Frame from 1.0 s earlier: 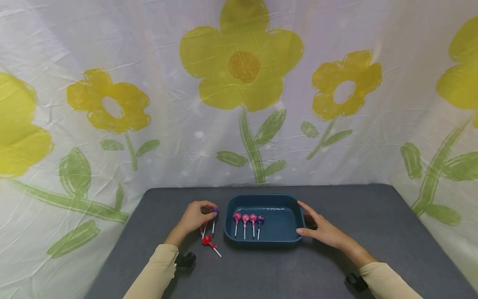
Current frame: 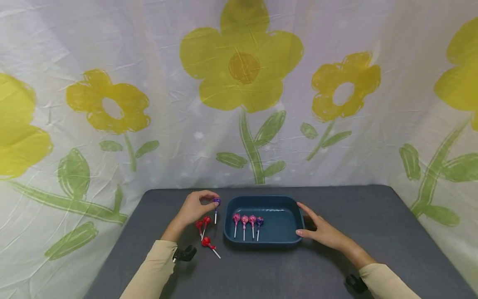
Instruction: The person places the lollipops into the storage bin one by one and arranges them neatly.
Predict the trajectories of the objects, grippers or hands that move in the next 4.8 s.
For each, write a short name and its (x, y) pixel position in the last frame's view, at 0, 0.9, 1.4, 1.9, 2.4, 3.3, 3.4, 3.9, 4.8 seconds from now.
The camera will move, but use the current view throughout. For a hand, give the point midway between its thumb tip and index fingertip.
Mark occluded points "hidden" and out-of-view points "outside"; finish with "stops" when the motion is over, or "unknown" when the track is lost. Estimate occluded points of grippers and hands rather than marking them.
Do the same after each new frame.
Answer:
purple lollipop: (217, 208) (228, 204) (238, 204) (248, 206) (256, 209) (264, 213) (264, 213) (265, 216) (268, 222)
left hand: (215, 201) (227, 197) (236, 196) (246, 198) (254, 201) (262, 206) (263, 207) (263, 210) (265, 215)

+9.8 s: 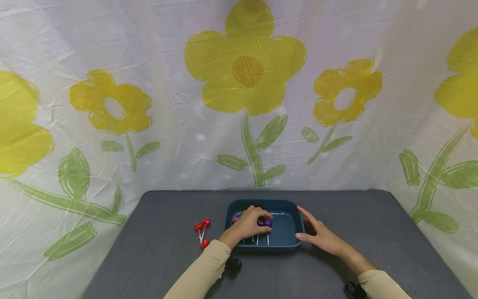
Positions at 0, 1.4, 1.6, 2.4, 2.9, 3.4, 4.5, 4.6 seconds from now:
left hand: (268, 224) (210, 199) (200, 201) (193, 221) stops

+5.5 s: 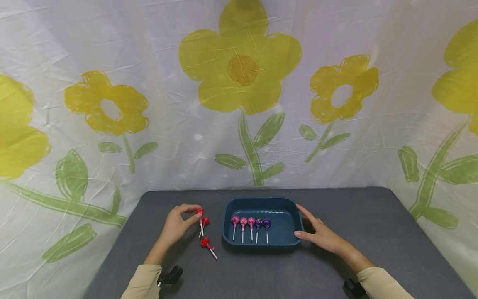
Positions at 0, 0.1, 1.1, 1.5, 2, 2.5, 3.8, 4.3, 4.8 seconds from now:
red lollipop: (201, 218) (202, 217) (213, 212) (222, 209) (232, 209) (242, 210) (262, 214) (267, 216) (272, 220)
left hand: (198, 211) (199, 210) (211, 204) (219, 201) (230, 201) (240, 203) (259, 207) (264, 209) (269, 212)

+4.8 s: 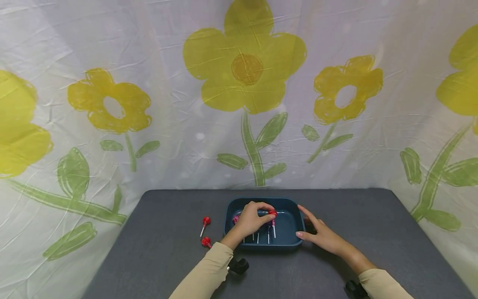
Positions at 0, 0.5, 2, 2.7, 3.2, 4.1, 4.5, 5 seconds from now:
left hand: (271, 213) (274, 213) (276, 220) stops

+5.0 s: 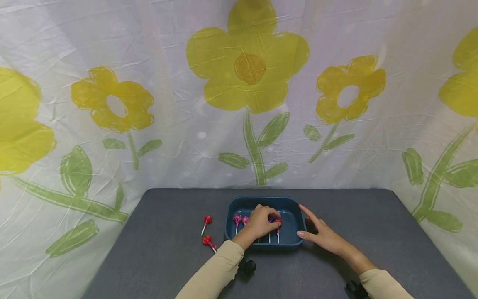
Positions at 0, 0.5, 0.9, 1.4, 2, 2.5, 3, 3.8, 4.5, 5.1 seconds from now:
left hand: (277, 220) (276, 217) (269, 210) (249, 203) (223, 203) (210, 210) (203, 212) (204, 217) stops

